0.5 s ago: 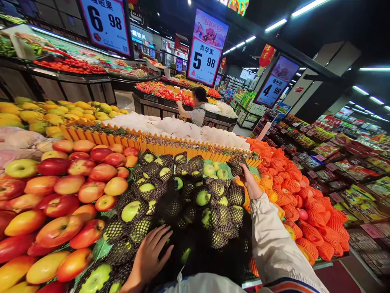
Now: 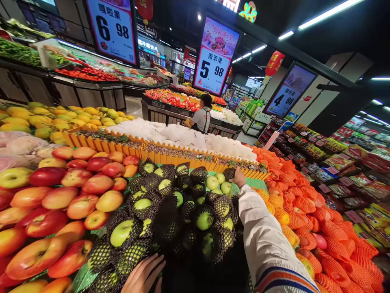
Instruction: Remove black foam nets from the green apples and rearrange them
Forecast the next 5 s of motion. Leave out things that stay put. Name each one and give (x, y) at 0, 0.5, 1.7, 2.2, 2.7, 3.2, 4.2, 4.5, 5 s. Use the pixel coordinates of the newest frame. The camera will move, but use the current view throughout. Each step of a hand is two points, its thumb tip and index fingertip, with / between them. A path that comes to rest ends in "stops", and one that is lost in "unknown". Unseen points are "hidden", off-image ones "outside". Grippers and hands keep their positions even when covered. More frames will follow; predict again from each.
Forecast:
green apple: (229, 173) hidden hidden (231, 183) stops
black foam net: (229, 173) hidden hidden (231, 183) stops
green apple: (226, 188) (226, 188) (221, 168) (217, 250) (179, 256) (173, 257) (173, 262) stops
black foam net: hidden hidden hidden hidden (148, 231) (123, 267) outside (175, 253) (178, 251)
left hand: (156, 275)/(165, 262) (156, 274)/(165, 261) (164, 268)/(169, 258) (159, 261)/(161, 248) (150, 242)/(151, 221) (116, 272)/(116, 262) unknown

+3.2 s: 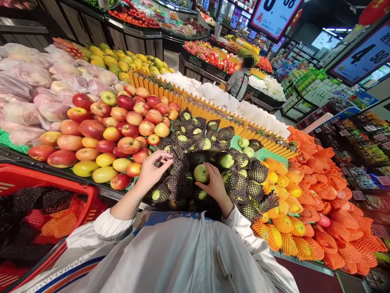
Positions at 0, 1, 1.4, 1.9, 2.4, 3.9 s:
green apple: (202, 173) (203, 173) (203, 173) (203, 176) (206, 181) (213, 201)
black foam net: (176, 161) (197, 192) (203, 173) (204, 174) (207, 179) (214, 192)
right hand: (196, 182)/(203, 164) (214, 186)/(212, 184) (216, 172)/(213, 171) (213, 175)/(209, 168) (219, 178)/(214, 170) (225, 182)/(222, 181)

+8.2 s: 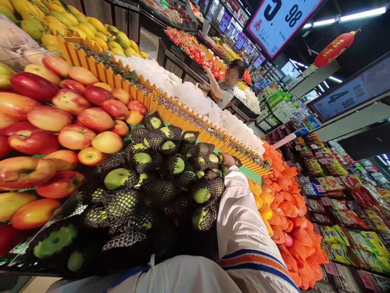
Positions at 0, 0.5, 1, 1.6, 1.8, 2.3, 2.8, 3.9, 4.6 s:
green apple: (221, 158) (236, 149) (242, 232) (203, 268) (195, 260) (165, 216) (163, 215) (166, 232) (166, 232)
black foam net: hidden hidden hidden hidden (122, 254) (108, 257) (110, 253) (161, 266) (163, 277)
right hand: (220, 163)/(220, 154) (229, 157)/(236, 142) (262, 234)/(238, 211) (199, 277)/(205, 251) (179, 274)/(200, 241) (154, 227)/(164, 200) (154, 224)/(161, 202) (181, 265)/(183, 242) (159, 275)/(174, 262)

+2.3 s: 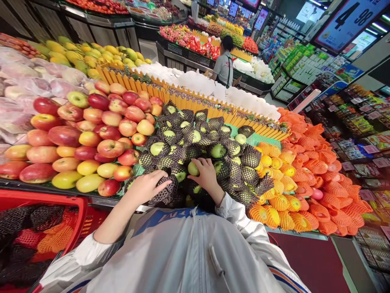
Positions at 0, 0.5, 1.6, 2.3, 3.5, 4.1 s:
black foam net: (166, 188) (166, 184) (197, 187) (200, 194) (193, 190) (194, 174)
left hand: (170, 182)/(167, 179) (173, 177)/(175, 174) (178, 184)/(178, 186) (195, 200)/(197, 195) (179, 181)/(182, 178) (185, 167)/(184, 170)
right hand: (189, 177)/(191, 159) (188, 176)/(189, 160) (209, 182)/(208, 176) (196, 190)/(206, 188) (202, 186)/(202, 188) (204, 169)/(202, 168)

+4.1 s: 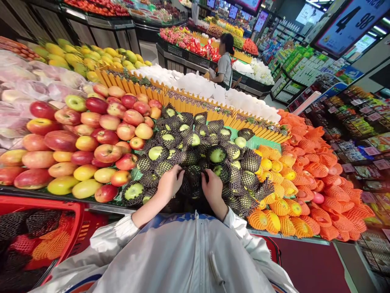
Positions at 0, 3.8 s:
green apple: (194, 174) (212, 194)
black foam net: (193, 179) (207, 195)
left hand: (183, 172)/(183, 174) (198, 193)/(203, 188)
right hand: (203, 173)/(201, 173) (209, 203)/(215, 180)

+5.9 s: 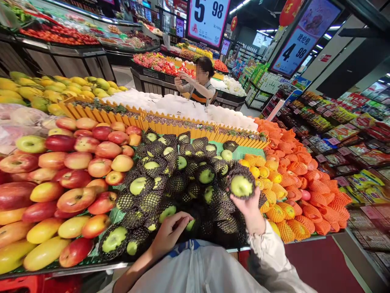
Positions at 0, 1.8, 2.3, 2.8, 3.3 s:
left hand: (189, 218)/(192, 222) (191, 240)/(196, 238) outside outside outside
right hand: (254, 184)/(239, 174) (206, 249)/(192, 232) (177, 283)/(165, 275) (127, 253)/(130, 239) (115, 244)/(130, 215)

